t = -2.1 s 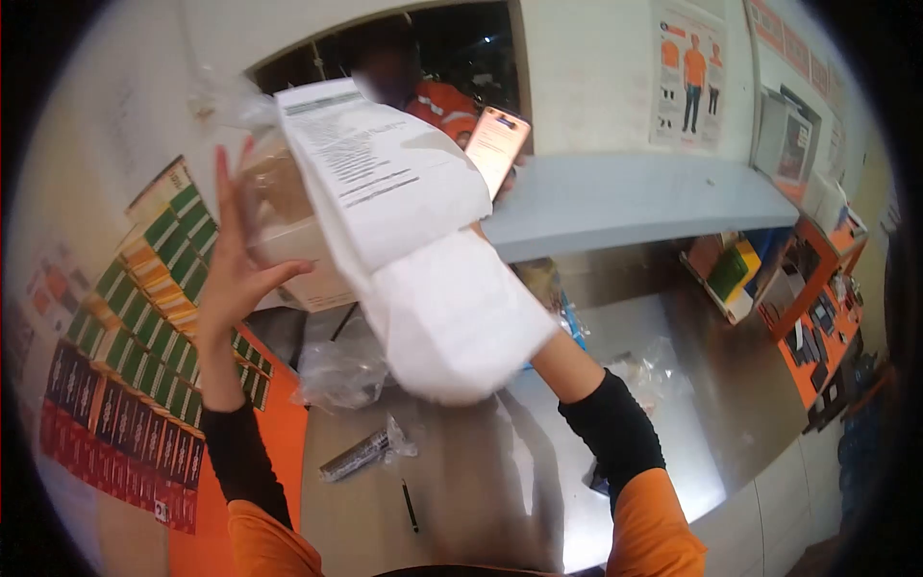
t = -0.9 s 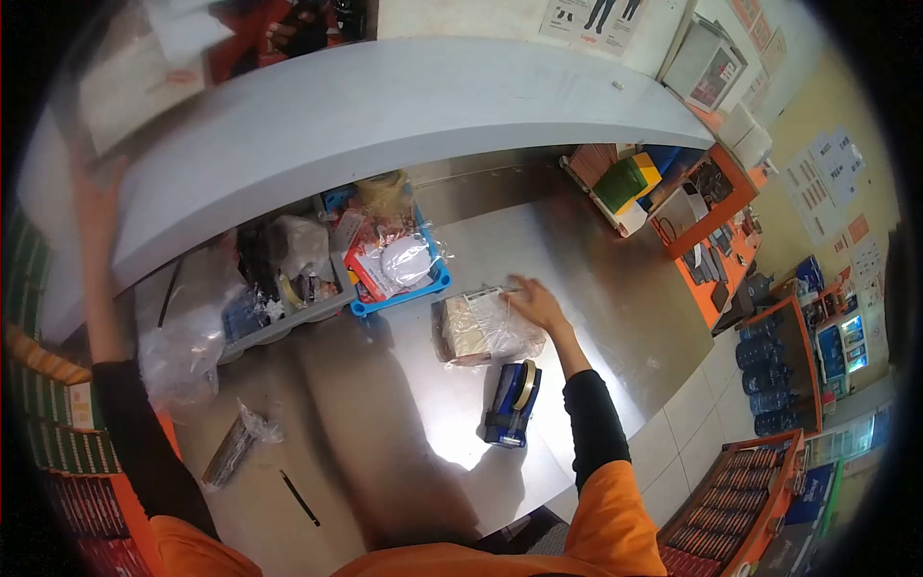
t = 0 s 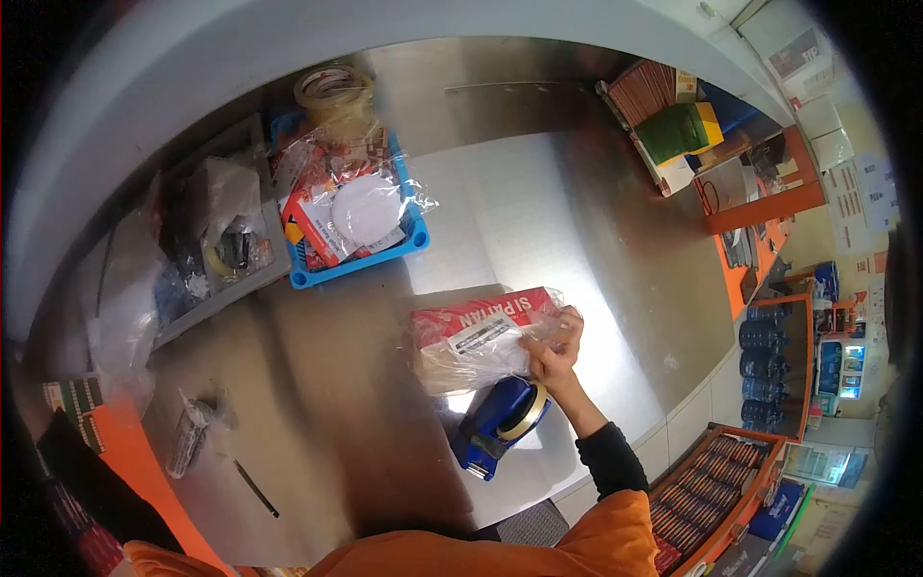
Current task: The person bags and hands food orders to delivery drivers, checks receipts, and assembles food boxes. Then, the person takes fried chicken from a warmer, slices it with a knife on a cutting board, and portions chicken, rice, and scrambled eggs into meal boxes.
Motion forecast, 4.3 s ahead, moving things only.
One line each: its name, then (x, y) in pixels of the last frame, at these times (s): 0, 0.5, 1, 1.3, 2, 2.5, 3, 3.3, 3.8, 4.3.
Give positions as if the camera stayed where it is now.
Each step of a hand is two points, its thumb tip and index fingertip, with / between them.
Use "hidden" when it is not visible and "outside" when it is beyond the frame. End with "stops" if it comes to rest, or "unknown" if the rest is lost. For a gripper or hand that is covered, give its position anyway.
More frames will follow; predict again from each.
red and white food box in a clear bag: (470, 352) (458, 364) (358, 540) hidden hidden hidden hidden hidden hidden hidden

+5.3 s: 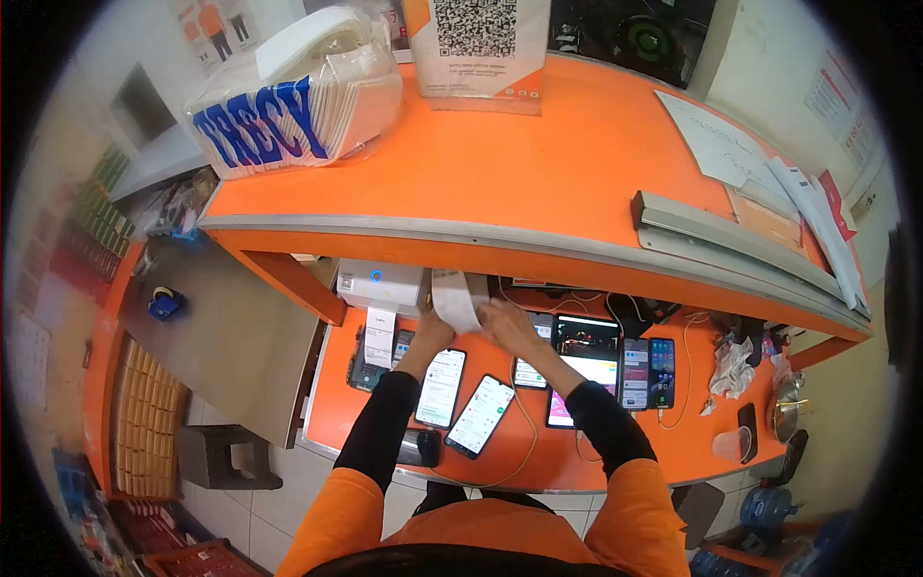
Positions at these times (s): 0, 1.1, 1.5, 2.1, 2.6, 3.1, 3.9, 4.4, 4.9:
long printed order receipt: (454, 300) outside hidden hidden hidden hidden hidden hidden hidden
left hand: (460, 324)/(461, 295) outside outside unknown
right hand: (475, 328)/(474, 307) outside unknown

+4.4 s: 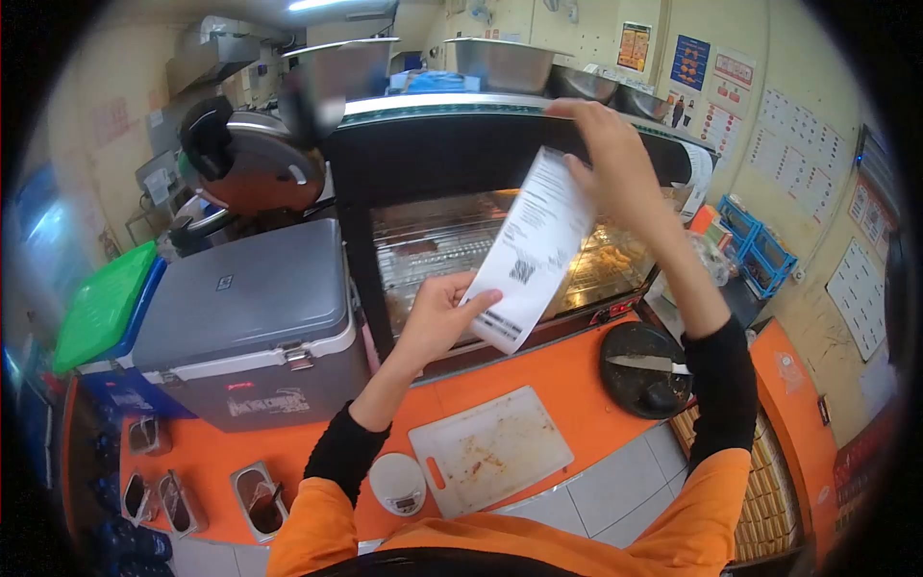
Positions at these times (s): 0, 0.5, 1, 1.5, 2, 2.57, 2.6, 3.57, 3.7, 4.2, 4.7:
long printed order receipt: (531, 252) (528, 316) (602, 301) (593, 236) (580, 421) (735, 430) (740, 425) (736, 323) (742, 324) (747, 329) (706, 322)
torn-off curled receipt piece: hidden hidden (557, 204) (575, 165) (611, 166) hidden hidden (618, 158) stops
left hand: (499, 296)/(502, 284) (529, 283)/(522, 283) (548, 134)/(543, 146) (583, 136)/(589, 118) (599, 141)/(607, 113) (720, 386)/(733, 405) (723, 384)/(737, 402) (746, 334)/(736, 321) (743, 333)/(739, 321) (745, 343)/(746, 332) (702, 336)/(703, 321)
right hand: (555, 144)/(547, 119) (529, 277)/(531, 287) (577, 247)/(567, 236) (579, 191)/(575, 189) (587, 385)/(589, 380) (704, 416)/(701, 402) (707, 415)/(704, 400) (751, 309)/(740, 309) (753, 312)/(737, 307) (732, 310)/(717, 319) (703, 296)/(687, 298)

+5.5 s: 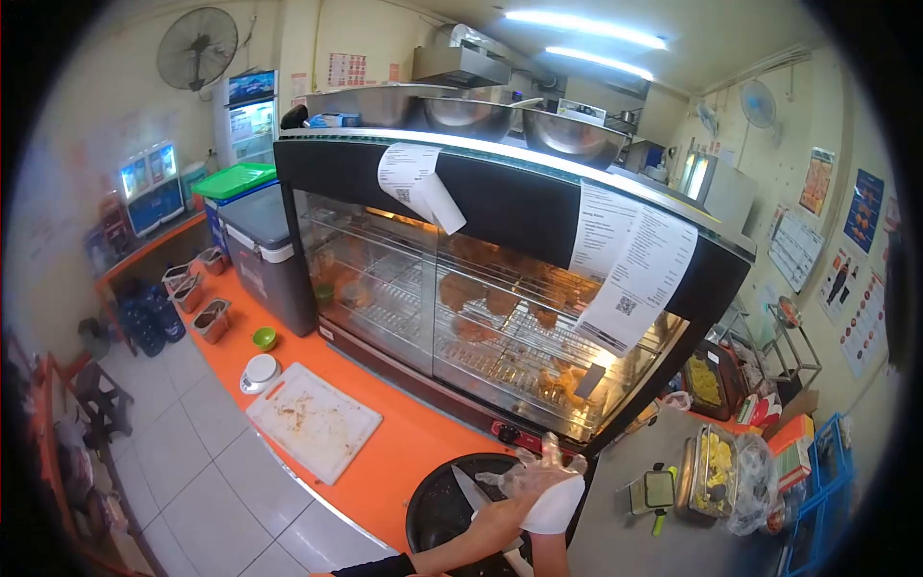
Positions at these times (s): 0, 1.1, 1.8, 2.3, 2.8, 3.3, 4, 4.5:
long printed order receipt: (552, 505) (543, 211) (522, 219) (508, 258) (495, 304) (512, 334) hidden hidden
left hand: (526, 514)/(537, 489) (578, 211)/(575, 218) (554, 214)/(565, 207) (501, 241)/(534, 212) (483, 301)/(520, 255) (492, 301)/(546, 290) (299, 542)/(290, 529) (269, 549)/(262, 544)
right hand: (581, 468)/(554, 454) (740, 332)/(741, 291) (682, 264)/(683, 213) (685, 268)/(684, 215) (713, 272)/(725, 230) (570, 394)/(565, 390) outside (589, 287)/(628, 272)

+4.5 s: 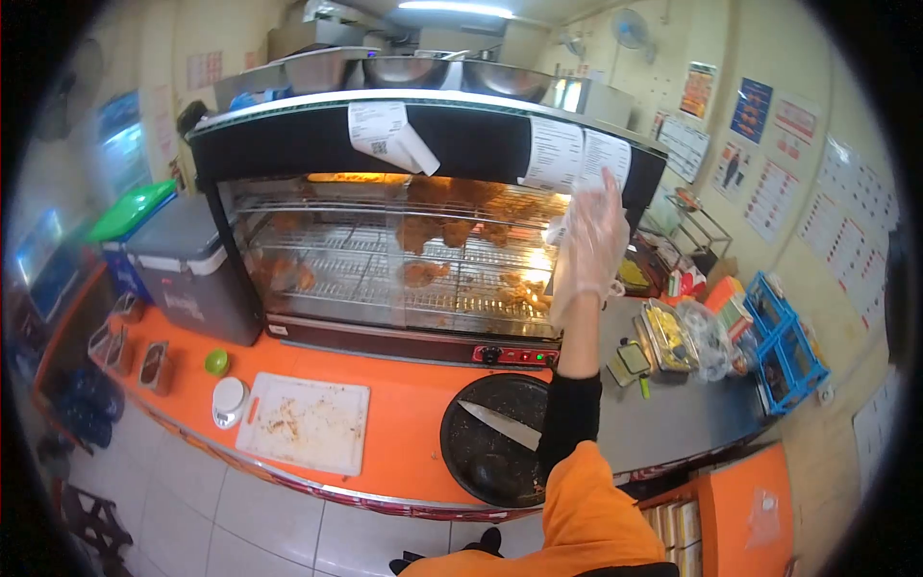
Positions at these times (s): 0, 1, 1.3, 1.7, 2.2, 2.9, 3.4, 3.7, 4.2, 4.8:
long printed order receipt: hidden (279, 510) (256, 507) (254, 511) outside hidden hidden hidden hidden hidden
short printed order receipt: (554, 153) (327, 366) (266, 440) (244, 484) hidden hidden hidden hidden hidden hidden
left hand: outside (264, 512)/(285, 467) (234, 510)/(243, 440) (213, 480)/(254, 455) outside unknown
right hand: (579, 187)/(596, 175) (359, 360)/(362, 301) (293, 432)/(289, 369) (263, 469)/(259, 419) outside unknown

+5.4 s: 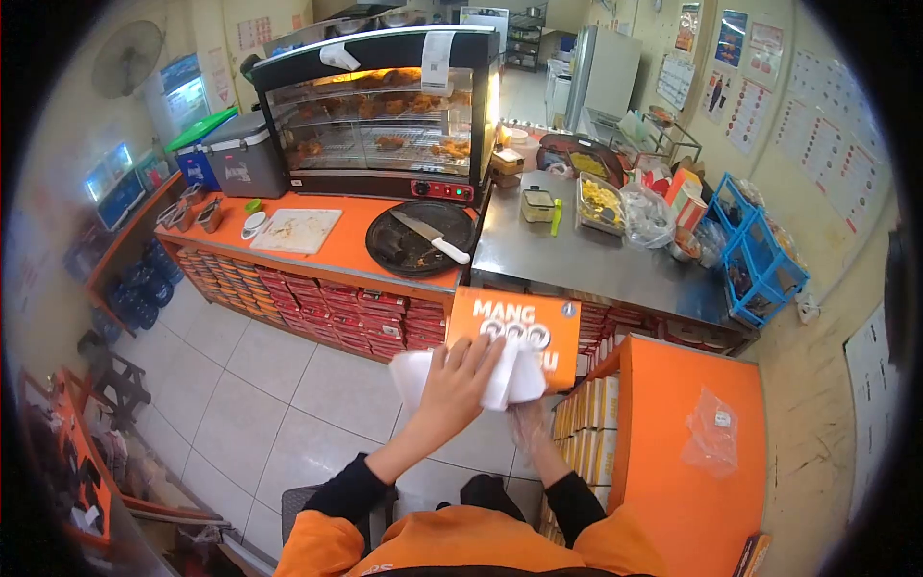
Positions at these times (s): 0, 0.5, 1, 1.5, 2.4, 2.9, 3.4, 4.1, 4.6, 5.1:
long printed order receipt: (464, 375) (507, 195) (493, 225) (475, 205) (495, 215) (501, 201) (484, 206) (497, 239) (498, 223) (493, 262)
orange Mang Katsu meal box: (515, 335) (532, 186) (509, 189) (525, 165) (479, 186) (502, 164) (508, 192) (519, 164) stops
orange Mang Katsu meal box: hidden (524, 217) hidden hidden (538, 175) (538, 175) (538, 175) (534, 199) (577, 188) (575, 184)
orange Mang Katsu meal box: hidden (518, 240) hidden hidden (548, 220) (548, 220) (548, 220) (548, 220) (548, 220) (517, 229)
small square lidded container: (538, 206) (538, 206) (538, 206) (534, 185) (525, 145) (511, 138) stops
left hand: (477, 382)/(499, 338) (510, 205)/(520, 181) (505, 211)/(500, 218) (484, 193)/(489, 203) (486, 194)/(479, 207) (500, 186)/(498, 197) (498, 200)/(485, 198) (508, 230)/(504, 239) (517, 219)/(511, 220) (497, 246)/(493, 254)
right hand: (527, 377)/(518, 366) (510, 239)/(508, 250) (516, 196)/(523, 175) (578, 131)/(562, 138) (522, 153)/(533, 141) (550, 147)/(542, 144) (532, 193)/(538, 194) (524, 203)/(525, 189) (602, 172)/(595, 164) (514, 222)/(512, 207)

